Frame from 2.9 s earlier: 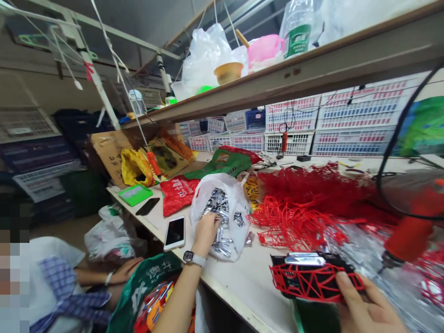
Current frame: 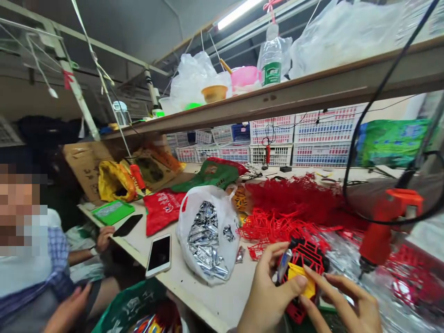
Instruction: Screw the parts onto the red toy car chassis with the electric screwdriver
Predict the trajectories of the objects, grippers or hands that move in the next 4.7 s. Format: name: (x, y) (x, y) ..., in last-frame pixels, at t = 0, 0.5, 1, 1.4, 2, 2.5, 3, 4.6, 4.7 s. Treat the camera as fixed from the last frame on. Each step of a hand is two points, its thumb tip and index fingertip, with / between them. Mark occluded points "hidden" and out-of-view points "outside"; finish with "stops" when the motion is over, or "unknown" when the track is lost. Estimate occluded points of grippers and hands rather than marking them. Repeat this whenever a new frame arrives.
red and black toy car chassis: (303, 273) (305, 275) (308, 278) (293, 270) (289, 265) (296, 264) (300, 275) (251, 291) (256, 297)
small yellow and blue plastic part: (301, 280) (311, 287) (324, 295) (307, 292) (309, 280) (312, 276) (315, 281) (253, 290) (258, 295)

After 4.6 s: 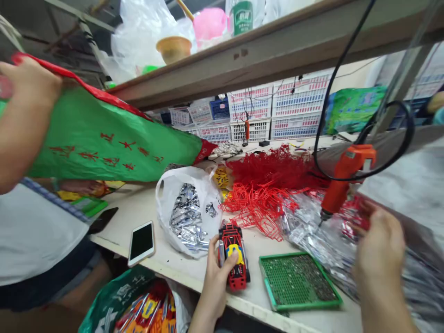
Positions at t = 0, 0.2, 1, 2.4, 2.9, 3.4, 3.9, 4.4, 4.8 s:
red and black toy car chassis: (233, 254) (237, 258) (242, 262) (248, 272) stops
small yellow and blue plastic part: (234, 253) (240, 256) (245, 262) (250, 268) (250, 268) (252, 269) (248, 266) stops
orange electric screwdriver: (345, 178) (345, 178) (355, 203) (384, 225) (310, 215) (304, 217) (292, 218) (379, 239) (365, 239)
left hand: (236, 246)/(219, 234) (242, 251)/(224, 238) (246, 253)/(229, 236) (255, 260)/(239, 236) (253, 262)/(241, 238) (254, 263)/(241, 238) (253, 264)/(238, 239) (252, 260)/(238, 237) (252, 258)/(238, 237)
right hand: (370, 206)/(356, 203) (368, 187)/(338, 196) (317, 229)/(311, 221) (323, 235)/(326, 229) (272, 226)/(275, 218) (264, 229)/(268, 221) (251, 231)/(256, 226) (327, 245)/(327, 238) (319, 245)/(322, 238)

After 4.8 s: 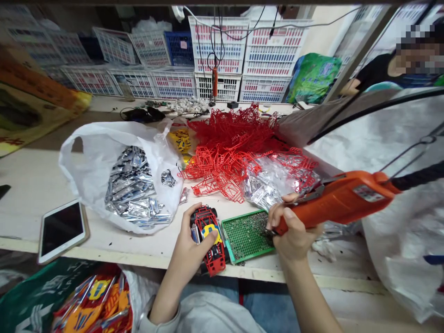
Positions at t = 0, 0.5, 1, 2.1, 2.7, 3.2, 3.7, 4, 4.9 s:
small yellow and blue plastic part: (212, 233) (211, 234) (211, 233) (209, 231) (209, 232) (212, 233) (212, 232) (211, 233) (201, 240)
orange electric screwdriver: (336, 201) (338, 202) (337, 212) (358, 201) (332, 201) (348, 216) (302, 202) (320, 202) (316, 196)
left hand: (214, 225)/(200, 206) (213, 226)/(200, 206) (213, 229)/(201, 207) (211, 226)/(199, 206) (211, 224)/(199, 206) (207, 220)/(200, 208) (208, 221)/(201, 209) (201, 219)/(199, 208) (204, 236)/(208, 233)
right hand: (282, 206)/(285, 199) (284, 207)/(288, 200) (257, 216)/(260, 205) (274, 208)/(276, 200) (279, 206)/(280, 203) (270, 217)/(273, 207) (229, 214)/(233, 205) (239, 212)/(242, 202) (249, 207)/(247, 196)

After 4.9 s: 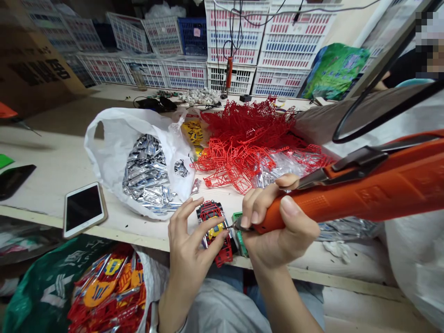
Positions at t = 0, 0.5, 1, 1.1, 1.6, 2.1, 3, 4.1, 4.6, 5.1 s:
red and black toy car chassis: (216, 231) (216, 232) (217, 231) (217, 231) (217, 231) (218, 234) (222, 247) hidden hidden (286, 273)
small yellow and blue plastic part: (216, 229) (216, 225) (215, 223) (215, 224) (215, 224) (218, 228) (218, 236) hidden hidden (297, 292)
orange electric screwdriver: (364, 190) (363, 189) (358, 190) (358, 190) (355, 191) (331, 167) (239, 171) (378, 121) stops
left hand: (218, 226)/(223, 223) (217, 227)/(224, 226) (216, 226)/(223, 227) (216, 227)/(224, 227) (214, 228)/(223, 230) (206, 223)/(216, 211) (210, 221)/(215, 212) unknown
right hand: (278, 199)/(277, 187) (276, 196)/(278, 186) (274, 198)/(276, 187) (273, 198)/(277, 186) (270, 200)/(271, 187) (242, 196)/(244, 185) (193, 211)/(202, 213) (378, 259)/(350, 251) unknown

